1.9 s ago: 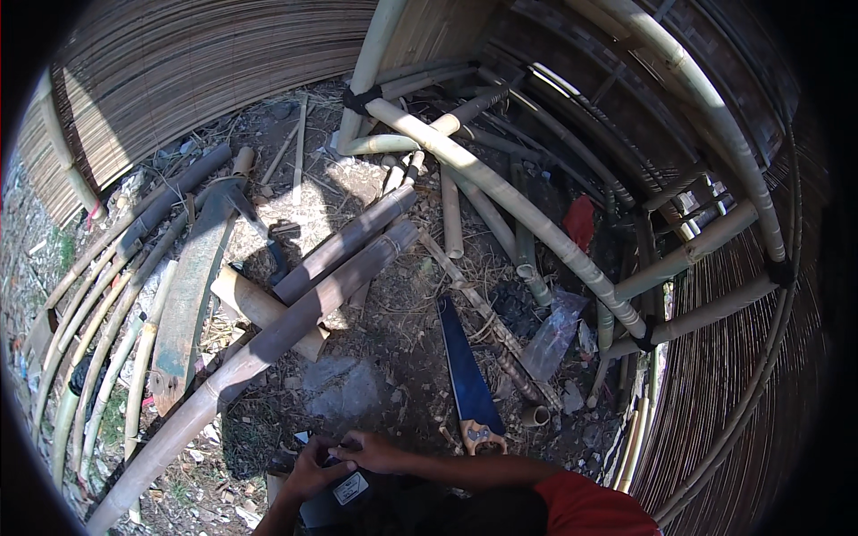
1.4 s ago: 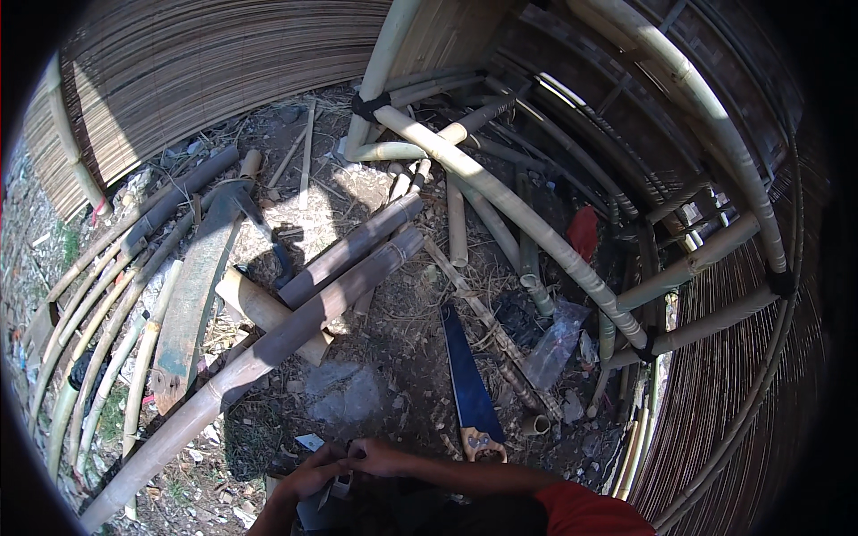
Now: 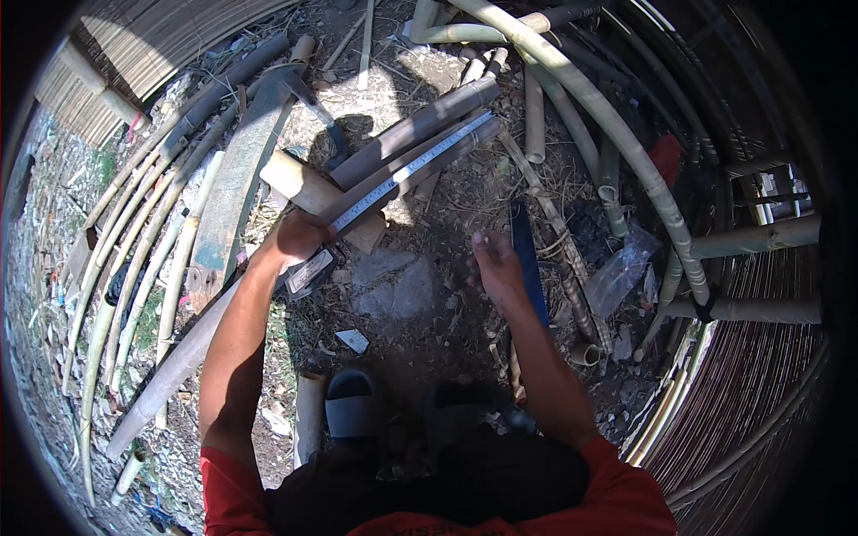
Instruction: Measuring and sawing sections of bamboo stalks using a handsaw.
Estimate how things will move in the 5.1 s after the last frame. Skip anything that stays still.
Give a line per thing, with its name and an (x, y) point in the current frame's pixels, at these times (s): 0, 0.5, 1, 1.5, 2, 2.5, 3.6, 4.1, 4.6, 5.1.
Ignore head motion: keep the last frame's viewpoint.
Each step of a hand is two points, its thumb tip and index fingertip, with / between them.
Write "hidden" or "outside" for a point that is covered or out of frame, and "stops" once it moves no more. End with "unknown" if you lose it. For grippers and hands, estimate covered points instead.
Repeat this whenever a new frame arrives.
tape measure: (307, 264) (250, 312) (230, 355) (231, 361) (228, 370) (342, 345) (330, 337) stops
long brown bamboo stalk: (268, 275) (268, 275) (268, 275) (268, 275) (268, 275) (268, 275) (255, 291) (267, 305) (272, 257) (305, 231)
short thick tan bamboo piece: (318, 197) (318, 197) (318, 197) (318, 197) (318, 197) (318, 197) (318, 197) (318, 197) (317, 203) (322, 244)
left hand: (329, 235)/(328, 237) (277, 267)/(260, 268) (234, 313)/(225, 315) (235, 315)/(228, 313) (237, 318)/(231, 312) (356, 300)/(354, 296) (290, 258)/(274, 252) (302, 268)/(303, 266) (309, 232)/(288, 245) (363, 198)/(335, 218)
right hand: (476, 232)/(488, 232) (476, 233)/(482, 231) (314, 221)/(318, 206) (300, 244)/(307, 238) (300, 245)/(307, 240) (301, 247)/(304, 243) (301, 248)/(307, 237) (325, 274)/(330, 263) (349, 268)/(368, 228) (339, 308)/(355, 256)

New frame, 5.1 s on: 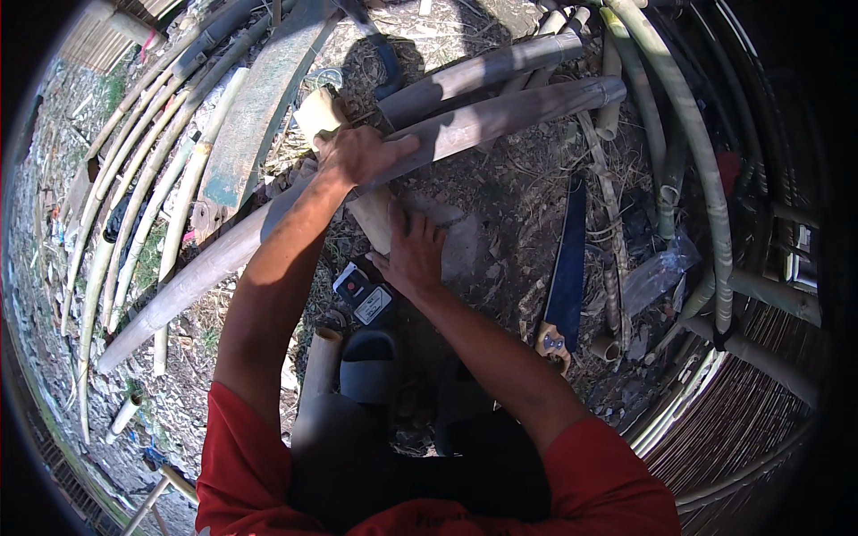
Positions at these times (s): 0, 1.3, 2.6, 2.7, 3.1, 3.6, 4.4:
long brown bamboo stalk: (342, 172) (347, 178) (357, 162) (357, 161) (360, 167) (368, 170) (355, 176)
short thick tan bamboo piece: (357, 184) (399, 181) stops
handsaw with wooden handle: (566, 288) (608, 301) (528, 251) (534, 245) (536, 242) (543, 270) (547, 276)
left hand: (417, 140)/(376, 156) (426, 123)/(387, 138) (417, 124)/(383, 127) (413, 121)/(376, 126) (432, 124)/(389, 120) (440, 123)/(397, 122) (416, 152)/(407, 125)
right hand: (367, 258)/(394, 202) (578, 387)/(586, 379) (537, 344)/(523, 338) (540, 338)/(526, 332) (558, 338)/(543, 331) (554, 369)/(539, 352) (555, 351)/(540, 348)

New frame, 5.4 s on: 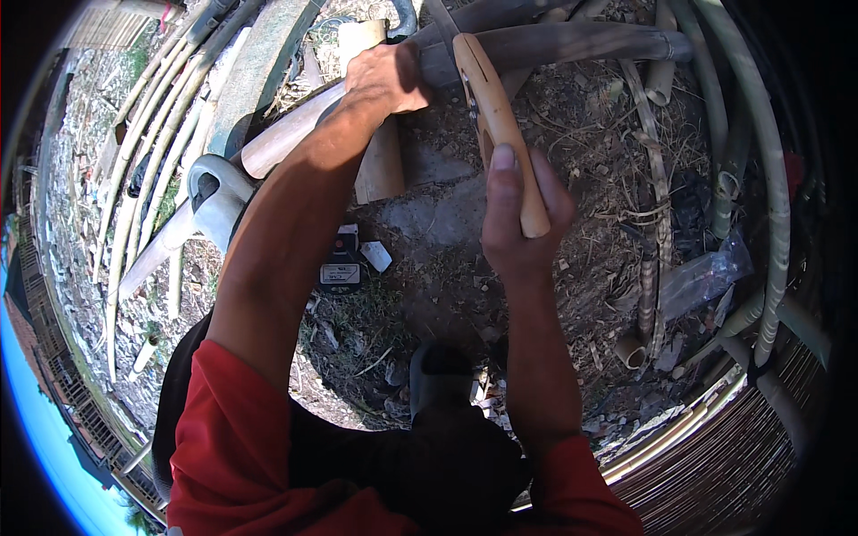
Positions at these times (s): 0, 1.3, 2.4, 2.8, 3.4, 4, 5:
long brown bamboo stalk: (322, 117) (323, 111) (319, 108) (316, 110) (324, 86) (311, 100) (309, 98)
handsaw with wooden handle: (469, 60) (488, 115) (472, 58) (474, 59) (536, 178) (516, 185) (497, 98)
left hand: (412, 93)/(408, 68) (413, 85)/(407, 69) (416, 86)/(407, 68) (418, 83)/(406, 70) (419, 61)/(398, 31) (411, 70)/(401, 47) (414, 53)/(400, 34)
right hand: (513, 224)/(504, 230) (528, 250)/(519, 261) (526, 214)/(511, 235) (528, 223)/(512, 231) (591, 327)/(564, 328) (545, 284)/(530, 294) (566, 236)/(534, 252)

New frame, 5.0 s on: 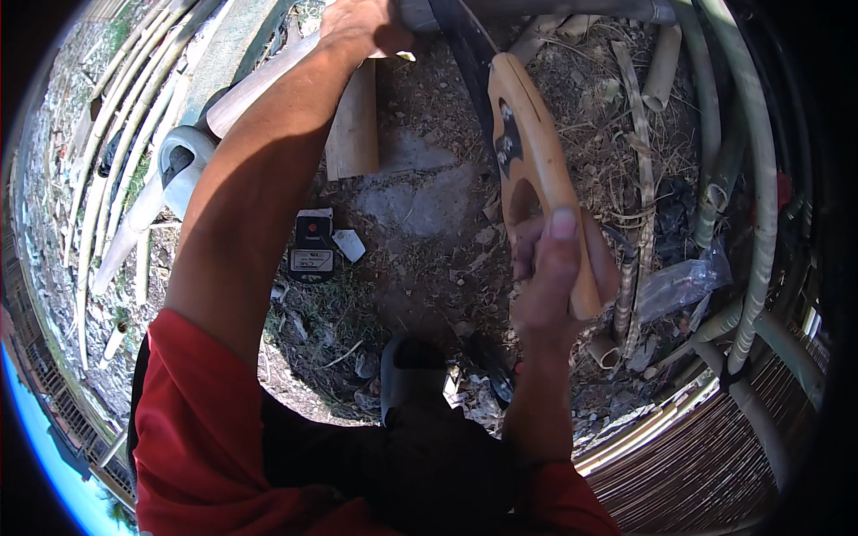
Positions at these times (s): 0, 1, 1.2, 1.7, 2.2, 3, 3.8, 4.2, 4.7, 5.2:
long brown bamboo stalk: (288, 74) (288, 85) (285, 77) (287, 74) (283, 78) (285, 74) (275, 88) (277, 110) (271, 105) (270, 96)
handsaw with wooden handle: (499, 87) (504, 213) (503, 138) (463, 41) (470, 74) (451, 28) (500, 147) (490, 214) (445, 133) (465, 205)
left hand: (405, 33)/(392, 13) (401, 59)/(389, 41) (402, 50)/(386, 28) (402, 48)/(386, 28) (402, 51)/(389, 28) (399, 42)/(383, 26) (393, 48)/(360, 15) (394, 82)/(361, 37) (384, 76)/(374, 45) (374, 65)/(356, 36)
right hand: (563, 244)/(523, 255) (534, 323)/(512, 318) (539, 322)/(512, 317) (512, 198)/(506, 229) (504, 208)/(493, 228) (507, 183)/(493, 215) (555, 295)/(535, 306) (540, 370)/(522, 361) (473, 268)/(469, 279) (486, 310)/(474, 303)

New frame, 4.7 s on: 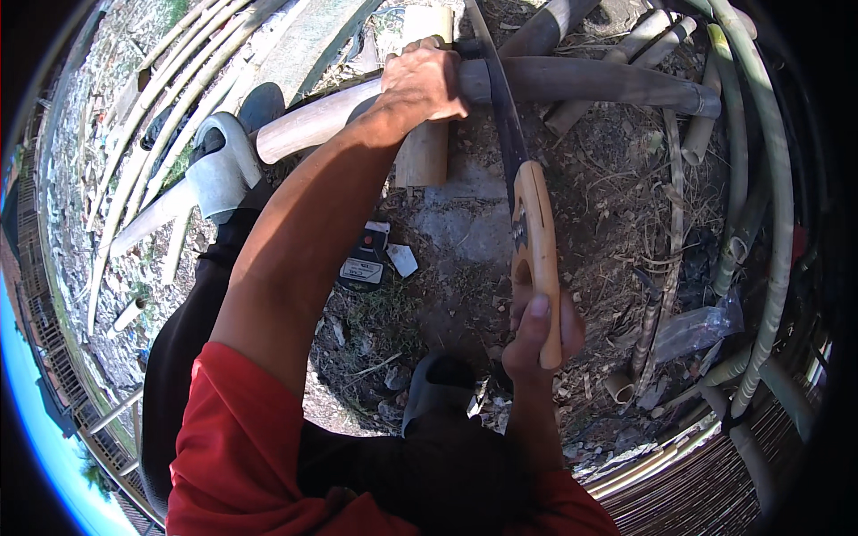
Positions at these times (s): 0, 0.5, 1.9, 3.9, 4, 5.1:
long brown bamboo stalk: (342, 111) (342, 102) (338, 85) (336, 84) (337, 82) (332, 76)
handsaw with wooden handle: (521, 172) (531, 240) (504, 94) (509, 120) (499, 81) (516, 209)
left hand: (457, 103)/(448, 70) (448, 90)/(432, 59) (451, 80)/(428, 42) (456, 81)/(432, 41) (456, 82)/(432, 43) (448, 75)/(426, 40)
right hand: (534, 297)/(524, 307) (542, 336)/(527, 329) (519, 223)/(516, 237) (516, 200)/(507, 214) (514, 184)/(506, 204) (526, 290)/(512, 275)

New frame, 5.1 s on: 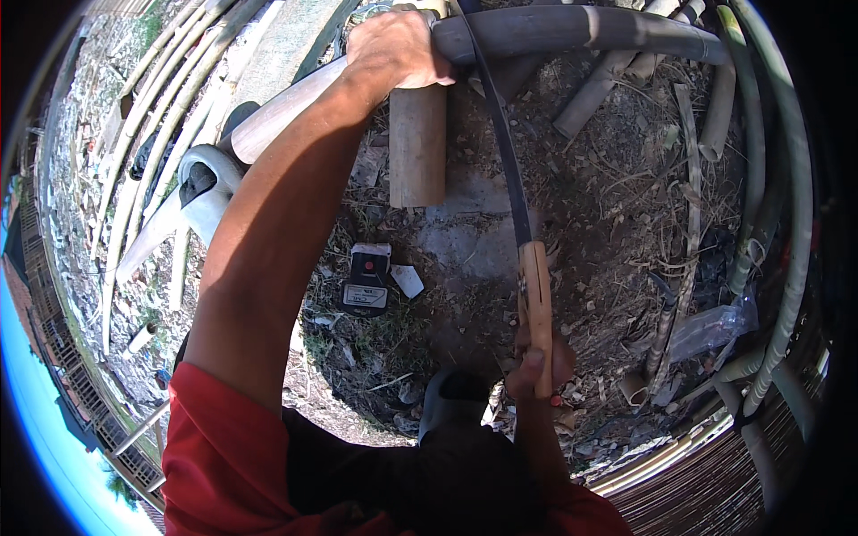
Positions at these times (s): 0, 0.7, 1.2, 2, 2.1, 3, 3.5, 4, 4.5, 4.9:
long brown bamboo stalk: (311, 91) (311, 87) (309, 89) (306, 88) (307, 90) (268, 107) (268, 107) (234, 163) (260, 178) (305, 240)
short thick tan bamboo piece: (418, 114) (418, 114) (418, 114) (418, 114) (418, 114) (418, 114) (418, 114) (418, 114) (425, 160) (417, 226)
handsaw with wooden handle: (524, 234) (491, 51) (498, 85) (501, 83) (515, 156) (583, 403) (601, 322) (597, 356) stops
left hand: (441, 75)/(413, 37) (438, 73)/(417, 24) (442, 78)/(423, 26) (439, 75)/(424, 26) (439, 75)/(424, 28) (415, 94)/outside (95, 200)/(70, 168) (248, 184)/(210, 141) (265, 212)/(228, 169) (313, 264)/(280, 217)
right hand: (535, 327)/(522, 304) (509, 177)/(505, 197) (518, 210)/(512, 222) (524, 222)/(516, 238) (525, 271)/(519, 274) (555, 458)/(556, 435) (541, 408)/(560, 392) (508, 306)/(543, 278) (426, 250)/(477, 200) (422, 308)/(473, 251)

